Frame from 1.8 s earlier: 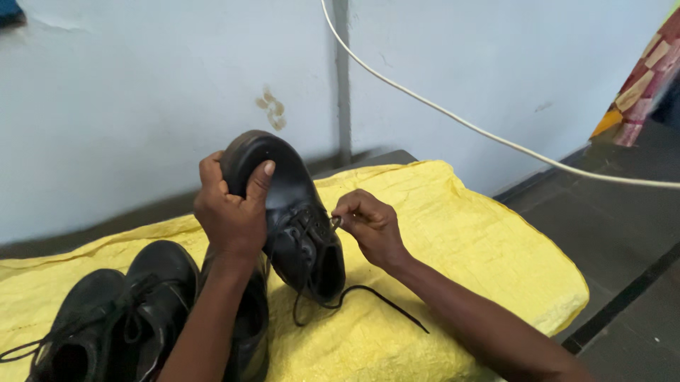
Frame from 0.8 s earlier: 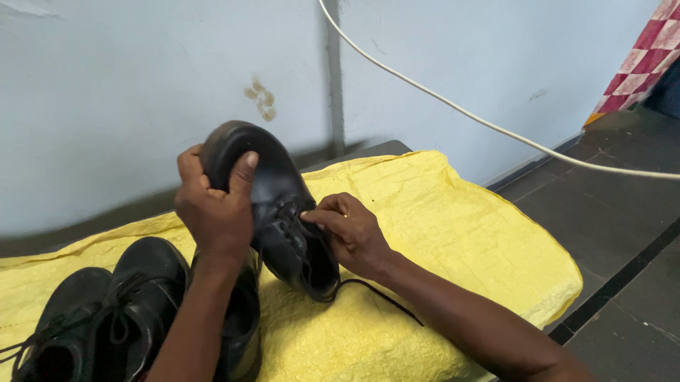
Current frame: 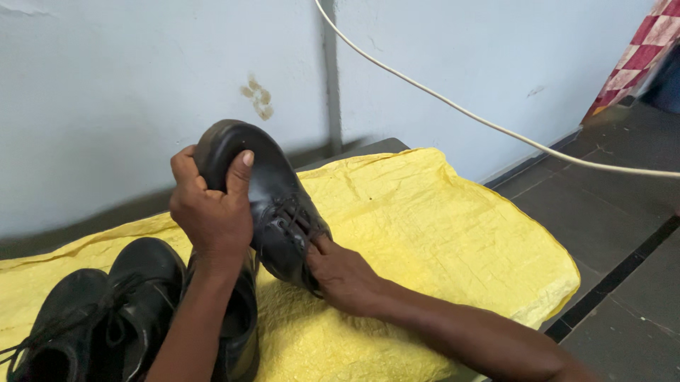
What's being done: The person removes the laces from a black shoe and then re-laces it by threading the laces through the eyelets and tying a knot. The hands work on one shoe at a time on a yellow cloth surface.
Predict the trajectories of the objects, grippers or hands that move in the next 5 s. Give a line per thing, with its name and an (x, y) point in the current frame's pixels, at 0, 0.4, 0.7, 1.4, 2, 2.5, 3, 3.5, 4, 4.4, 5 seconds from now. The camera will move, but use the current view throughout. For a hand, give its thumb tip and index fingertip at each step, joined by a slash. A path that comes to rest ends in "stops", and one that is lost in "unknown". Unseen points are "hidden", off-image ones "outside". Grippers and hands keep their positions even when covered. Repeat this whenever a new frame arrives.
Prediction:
black shoelace: (299, 223) (293, 220) (342, 283) (296, 221) (335, 249) (309, 226) (342, 280) (298, 227) (307, 256) (337, 271) (344, 267)
left hand: (251, 150)/(208, 147) (245, 151)/(204, 148) (235, 148)/(199, 150) (252, 154)/(210, 149) (238, 148)/(200, 150) (249, 151)/(206, 146) (242, 153)/(205, 152) (241, 150)/(203, 150) (258, 157)/(218, 150) (256, 158)/(219, 149) (262, 160)/(224, 151)
right hand: (319, 269)/(298, 240) (314, 265)/(305, 241) (355, 250)/(348, 244) (322, 269)/(302, 233) (369, 265)/(369, 264) (319, 263)/(328, 258) (361, 302)/(367, 305) (319, 276)/(317, 264) (325, 310)/(332, 301) (327, 344)/(326, 338) outside

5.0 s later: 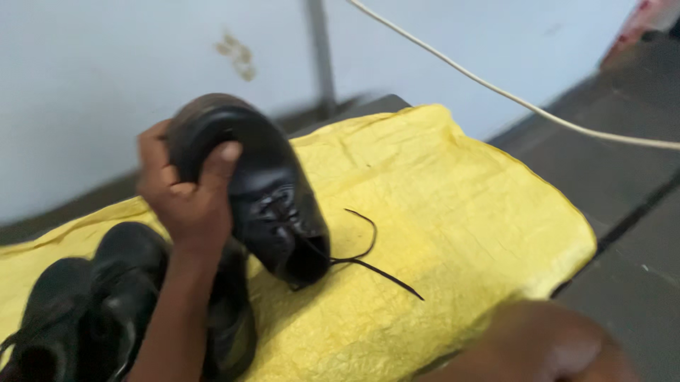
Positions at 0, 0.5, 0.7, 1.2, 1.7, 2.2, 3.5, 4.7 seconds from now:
black leather shoe: (259, 189) (268, 194) (266, 197) (256, 192) (252, 189) (255, 192) (257, 187) (282, 187)
black shoelace: (338, 260) (345, 270) (342, 267) (302, 279) (296, 265) (347, 218) (299, 265) (312, 226)
left hand: (247, 143)/(204, 132) (241, 143)/(202, 129) (238, 144)/(201, 130) (222, 136)/(186, 132) (213, 132)/(178, 135) (206, 134)/(175, 138) (216, 134)/(178, 137) (262, 142)/(208, 131)
right hand: outside (369, 226)/(372, 221) (364, 229)/(365, 228) (315, 256)/(309, 248) (302, 232)/(298, 238) (479, 128)/(469, 128) (304, 243)/(302, 245) (312, 236)/(307, 240)

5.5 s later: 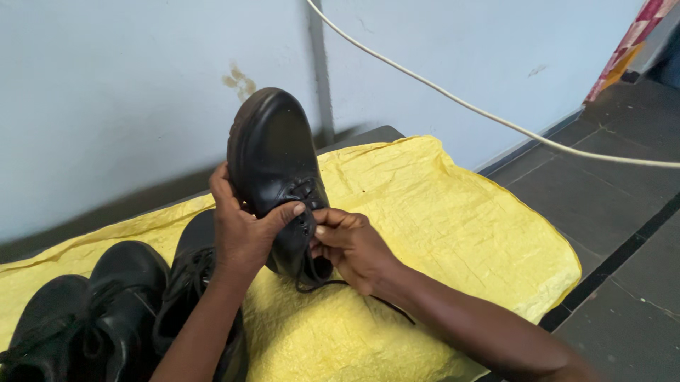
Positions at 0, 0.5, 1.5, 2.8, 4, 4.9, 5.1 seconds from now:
black leather shoe: (283, 186) (290, 184) (261, 188) (262, 188) (245, 183) (235, 177) (257, 181)
black shoelace: (310, 260) (312, 222) (329, 198) (283, 286) (303, 257) (299, 257) (304, 260)
left hand: (304, 204)/(240, 159) (305, 202)/(241, 158) (259, 193)/(214, 160) (257, 194)/(219, 161) (239, 186)/(195, 167) (240, 193)/(206, 175) (263, 201)/(229, 171)
right hand: (315, 231)/(304, 222) (314, 232)/(314, 214) (505, 117)/(505, 124) (279, 274)/(277, 279) (366, 209)/(380, 213) (304, 225)/(301, 219) (306, 219)/(305, 221)

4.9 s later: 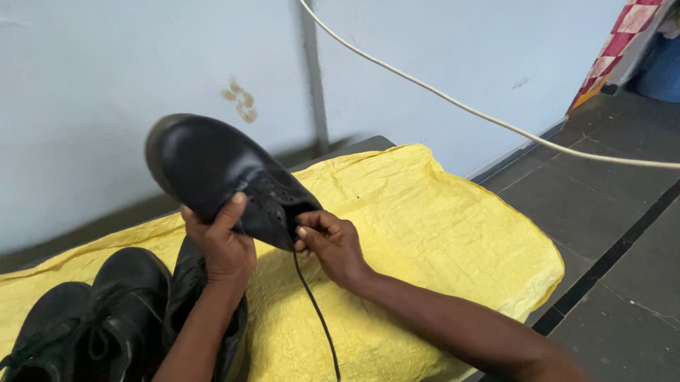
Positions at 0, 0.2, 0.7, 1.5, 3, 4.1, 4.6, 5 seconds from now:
black leather shoe: (236, 183) (257, 186) (268, 188) (286, 193) (282, 192) (307, 200) (297, 220) (295, 219)
black shoelace: (297, 260) (303, 262) (322, 264) (333, 263) (326, 263) (337, 255) (336, 273) (338, 280)
left hand: (240, 197)/(208, 181) (263, 205)/(230, 177) (281, 211)/(250, 175) (298, 220)/(279, 184) (288, 221)/(267, 183) (294, 258)/(284, 265) (306, 232)/(291, 209) (305, 232)/(304, 221)
right hand: (302, 229)/(299, 223) (303, 223)/(303, 225) (317, 204)/(314, 202) (338, 195)/(345, 199) (330, 207)/(344, 190) (341, 193)/(355, 178) (316, 225)/(330, 221) (317, 227)/(332, 227)

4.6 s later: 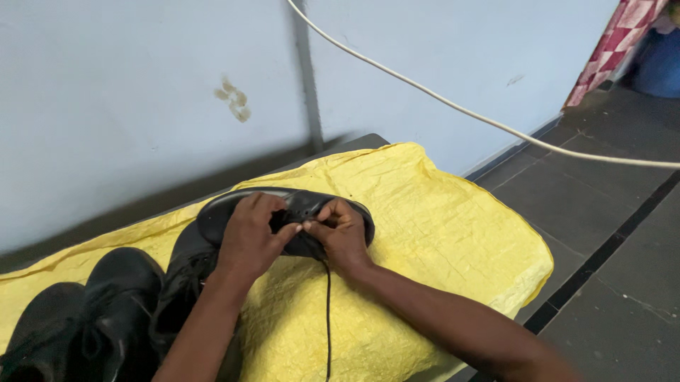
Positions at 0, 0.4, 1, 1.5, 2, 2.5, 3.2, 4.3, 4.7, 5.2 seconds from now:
black leather shoe: (288, 218) (286, 217) (288, 216) (288, 219) (288, 218) (289, 220) (290, 220) (289, 228) (302, 252) (315, 245)
black shoelace: (327, 271) (328, 277) (328, 277) (330, 283) (328, 278) (327, 279) (325, 271) (295, 264) (283, 276) (291, 252)
left hand: (296, 229)/(281, 207) (295, 230)/(294, 218) (290, 226)/(291, 215) (293, 217)/(292, 211) (293, 230)/(291, 216) (291, 229)/(295, 213) (267, 203)/(269, 205) (273, 252)/(264, 242) (271, 235)/(257, 231) (279, 233)/(265, 222)
right hand: (307, 222)/(321, 219) (308, 225)/(323, 225) (307, 225)/(320, 218) (304, 230)/(320, 220) (305, 227)/(318, 205) (304, 227)/(322, 204) (311, 227)/(316, 201) (309, 243)/(302, 219) (315, 234)/(304, 231) (296, 212)/(314, 210)

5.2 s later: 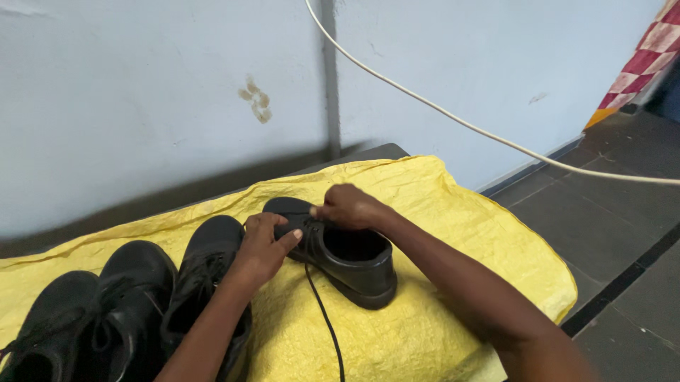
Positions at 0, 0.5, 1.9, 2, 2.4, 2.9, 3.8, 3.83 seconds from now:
black shoelace: (307, 255) (316, 221) (327, 212) (323, 213) (314, 212) (311, 221) (309, 261) (309, 261)
left hand: (296, 235)/(282, 223) (290, 235)/(281, 226) (304, 226)/(311, 219) (313, 233)/(306, 198) (310, 235)/(312, 228) (302, 231)/(299, 225) (307, 227)/(304, 220) (307, 227)/(304, 218)
right hand: (314, 214)/(332, 214) (331, 179)/(330, 176) (341, 163)/(341, 161) (333, 176)/(333, 174) (338, 174)/(337, 169) (338, 218)/(345, 219) (323, 241)/(319, 228) (323, 240)/(319, 228)

